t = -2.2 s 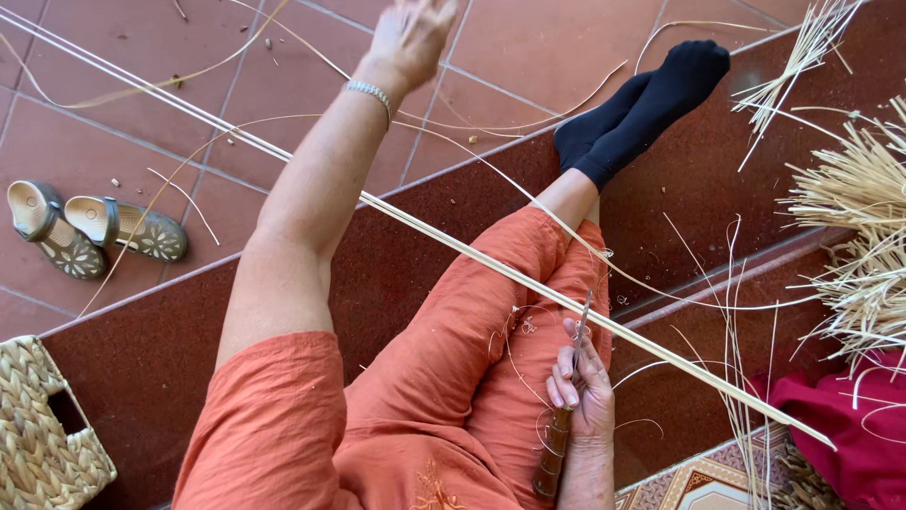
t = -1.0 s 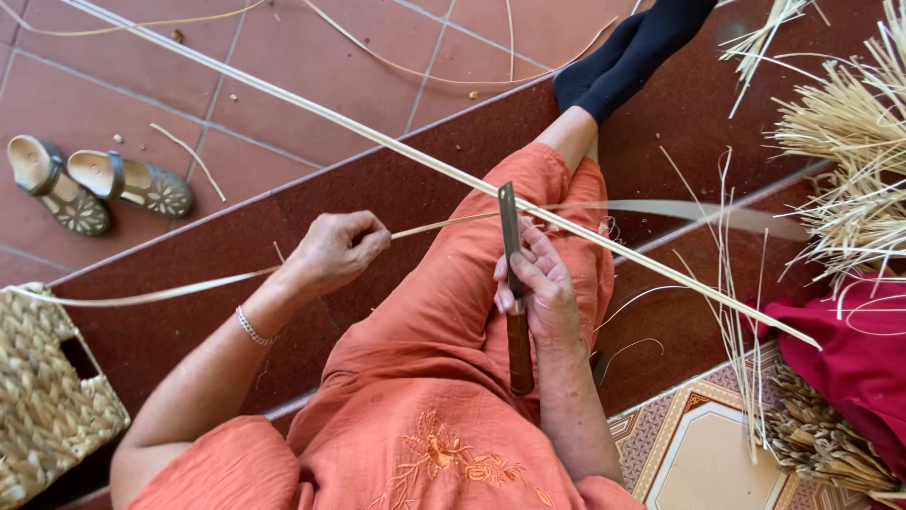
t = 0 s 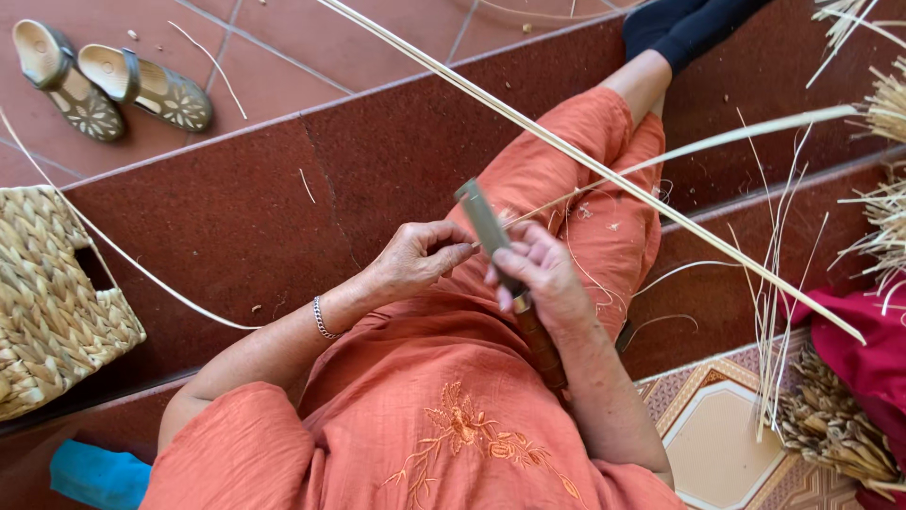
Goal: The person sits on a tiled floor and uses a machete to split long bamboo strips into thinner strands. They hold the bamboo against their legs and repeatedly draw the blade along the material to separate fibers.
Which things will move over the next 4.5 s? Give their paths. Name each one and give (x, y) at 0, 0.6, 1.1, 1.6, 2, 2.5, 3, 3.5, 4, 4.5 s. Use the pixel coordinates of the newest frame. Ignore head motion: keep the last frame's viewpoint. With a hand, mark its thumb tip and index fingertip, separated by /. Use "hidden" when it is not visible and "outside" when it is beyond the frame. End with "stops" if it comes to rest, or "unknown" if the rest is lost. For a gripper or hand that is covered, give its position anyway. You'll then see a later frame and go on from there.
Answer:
machete with wooden handle: (510, 280) (505, 303) (530, 282) (552, 267) (526, 279) (541, 283) (565, 272) (605, 272) (601, 266) (606, 275)
long thin flexible bamboo strip: (474, 244) (470, 273) (444, 282) (411, 271) (501, 247) (466, 270) (432, 280) (468, 263) (530, 252) (563, 245)
left hand: (464, 249)/(474, 245) (465, 275)/(470, 286) (436, 287)/(440, 295) (407, 275)/(413, 280) (502, 252)/(500, 257) (462, 272)/(460, 292) (420, 281)/(420, 299) (402, 277)/(399, 292) (506, 250)/(506, 239) (554, 240)/(551, 237)
right hand: (501, 251)/(495, 234) (498, 274)/(496, 261) (527, 254)/(525, 240) (554, 236)/(557, 228) (524, 248)/(527, 239) (542, 254)/(539, 244) (571, 246)/(569, 235) (612, 240)/(614, 234) (615, 233)/(620, 226) (620, 246)/(623, 237)

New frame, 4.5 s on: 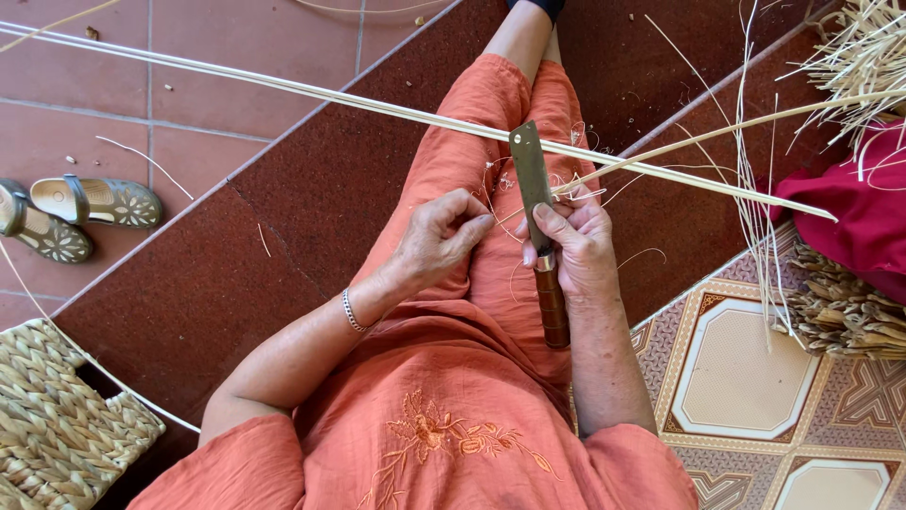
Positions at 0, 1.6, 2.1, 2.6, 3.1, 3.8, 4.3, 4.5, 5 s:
machete with wooden handle: (542, 238) (520, 243) (517, 262) (533, 269) (506, 286) (558, 272) (540, 274) (554, 271) (586, 263)
long thin flexible bamboo strip: (498, 221) (439, 241) (488, 224) (470, 256) (465, 259) (433, 282) (432, 279) (422, 280) (383, 272)
left hand: (484, 219)/(483, 218) outside (482, 226)/(480, 225) (461, 260)/(466, 263) (456, 263)/(461, 266) (424, 284)/(429, 290) (421, 280)/(427, 284) (410, 283)/(417, 288) (365, 277)/(373, 279)
right hand: (544, 205)/(548, 195) (516, 213)/(516, 201) (516, 230)/(511, 214) (534, 241)/(529, 217) (497, 258)/(491, 245) (559, 239)/(557, 231) (542, 243)/(539, 230) (557, 240)/(556, 233) (596, 231)/(598, 221)

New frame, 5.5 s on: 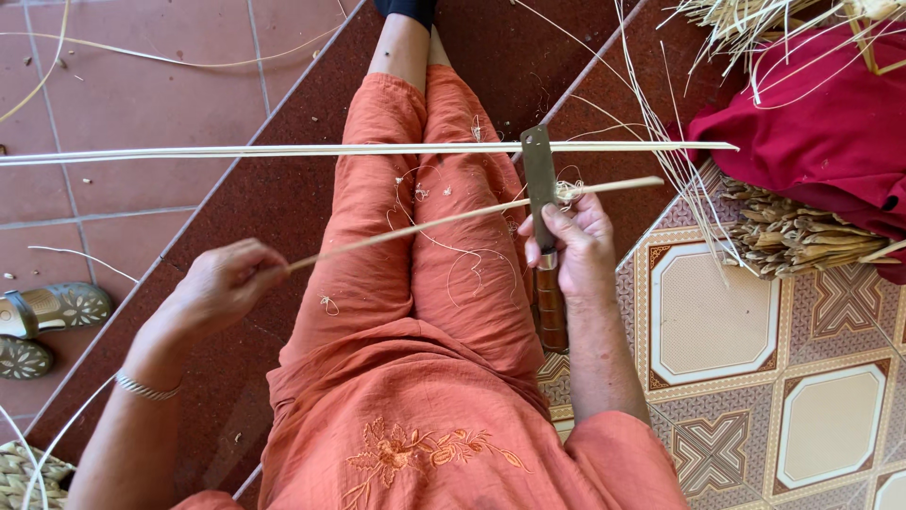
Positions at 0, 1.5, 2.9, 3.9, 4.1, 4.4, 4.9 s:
machete with wooden handle: (546, 238) (513, 291) (513, 309) (519, 311) stops
long thin flexible bamboo strip: (294, 265) (217, 300) (149, 305) (138, 291) stops
left hand: (282, 274)/(282, 267) (388, 236)/(385, 233) (469, 286)/(472, 273) (475, 288)/(464, 278) stops
right hand: (549, 205)/(552, 196) (523, 253)/(517, 202) (541, 295)/(486, 262) (547, 309)/(489, 277) (547, 307)/(490, 275) (543, 307)/(491, 274) (550, 302)/(491, 277)

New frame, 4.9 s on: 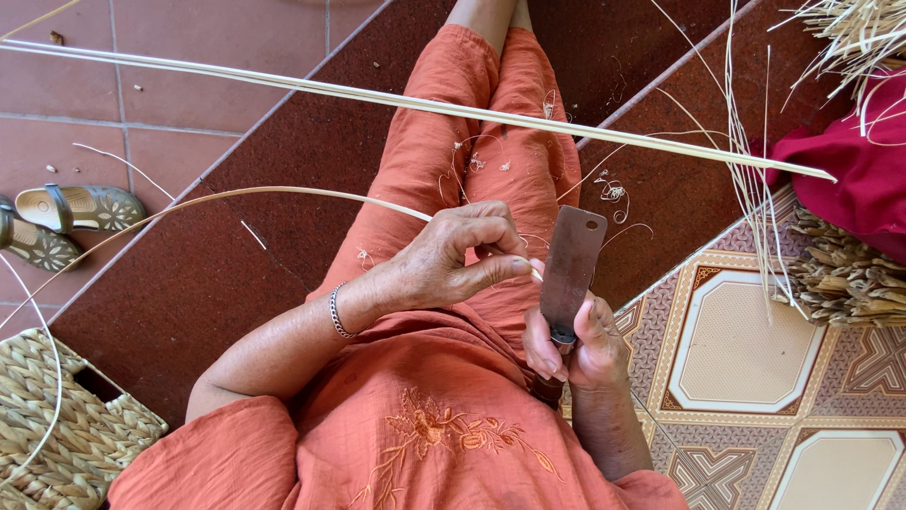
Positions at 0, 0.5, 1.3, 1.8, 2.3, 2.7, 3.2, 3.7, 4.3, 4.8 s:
long thin flexible bamboo strip: (184, 204) (181, 194) (184, 213) (182, 184) (183, 181) (182, 200) (182, 207) (188, 278) (180, 217) (176, 229)
left hand: (524, 276)/(514, 263) (521, 275)/(510, 261) (530, 276)/(518, 266) (521, 280)/(517, 271) (523, 279)/(511, 267) (528, 281)/(512, 269) (527, 284)/(510, 271) (540, 284)/(530, 277) (530, 290)/(510, 277) (526, 286)/(523, 269)

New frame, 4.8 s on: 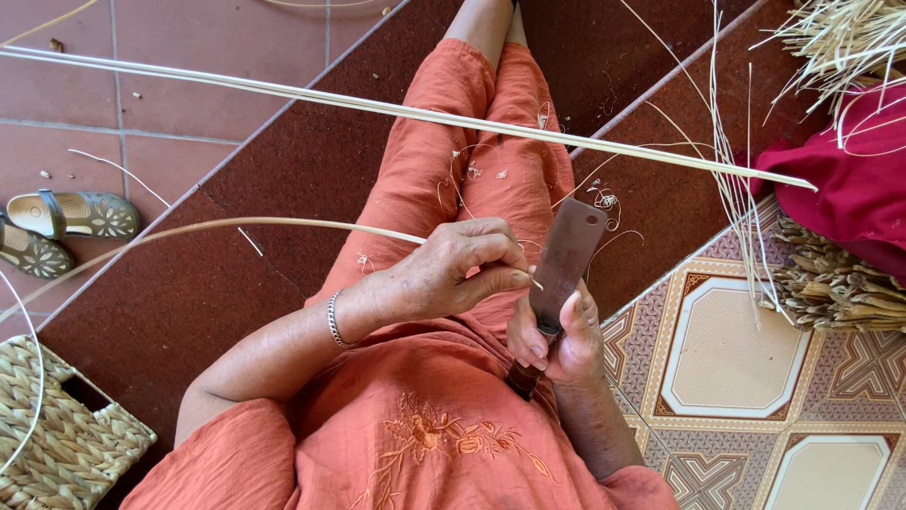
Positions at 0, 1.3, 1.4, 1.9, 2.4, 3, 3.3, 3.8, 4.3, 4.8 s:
long thin flexible bamboo strip: (181, 229) (186, 256) (186, 266) (189, 251) (187, 252) (183, 242) (178, 233) (175, 235) (170, 223) (169, 227)
left hand: (523, 288)/(520, 271) (526, 285)/(514, 273) (528, 284)/(515, 273) (524, 290)/(516, 280) (525, 289)/(514, 278) (520, 297)/(511, 287) (514, 295)/(507, 284) stops
right hand: (587, 297)/(533, 270) (589, 318)/(535, 267) (586, 317)/(536, 266) (595, 320)/(534, 278) (592, 318)/(533, 280) (586, 319)/(526, 282) (582, 311)/(521, 283) (580, 311)/(517, 286) (576, 303)/(513, 279) (570, 307)/(518, 287)

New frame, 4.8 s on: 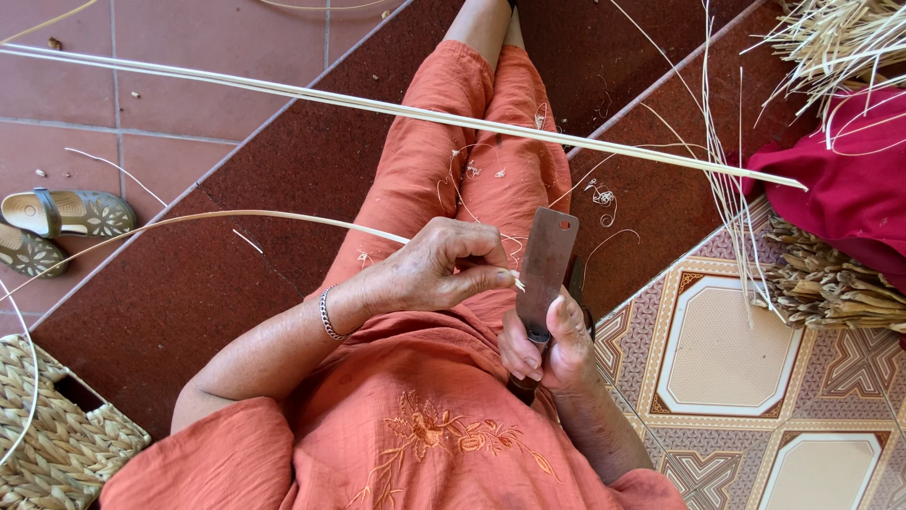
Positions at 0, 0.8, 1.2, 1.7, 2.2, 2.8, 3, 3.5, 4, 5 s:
machete with wooden handle: (538, 300) (540, 292) (545, 298) (543, 298) (552, 286) (548, 291) (552, 288) (554, 287) (593, 267) (646, 342)
long thin flexible bamboo strip: (173, 220) (178, 243) (188, 236) (192, 232) (201, 250) (202, 251) (205, 257) (239, 245) (262, 127) (270, 236)
left hand: (509, 289)/(501, 275) (515, 285)/(509, 272) (511, 286)/(500, 272) (517, 290)/(510, 278) (516, 277)/(513, 261) (513, 277)/(504, 269) (523, 273)/(518, 263) (550, 286)/(523, 266) (510, 259)/(507, 265) (512, 358)/(538, 342)
right hand: (570, 301)/(518, 283) (572, 290)/(522, 277) (574, 297)/(517, 266) (573, 296)/(523, 282) (582, 286)/(525, 259) (579, 287)/(520, 268) (583, 276)/(524, 259) (580, 279)/(546, 279) (626, 253)/(578, 250) (699, 339)/(566, 343)

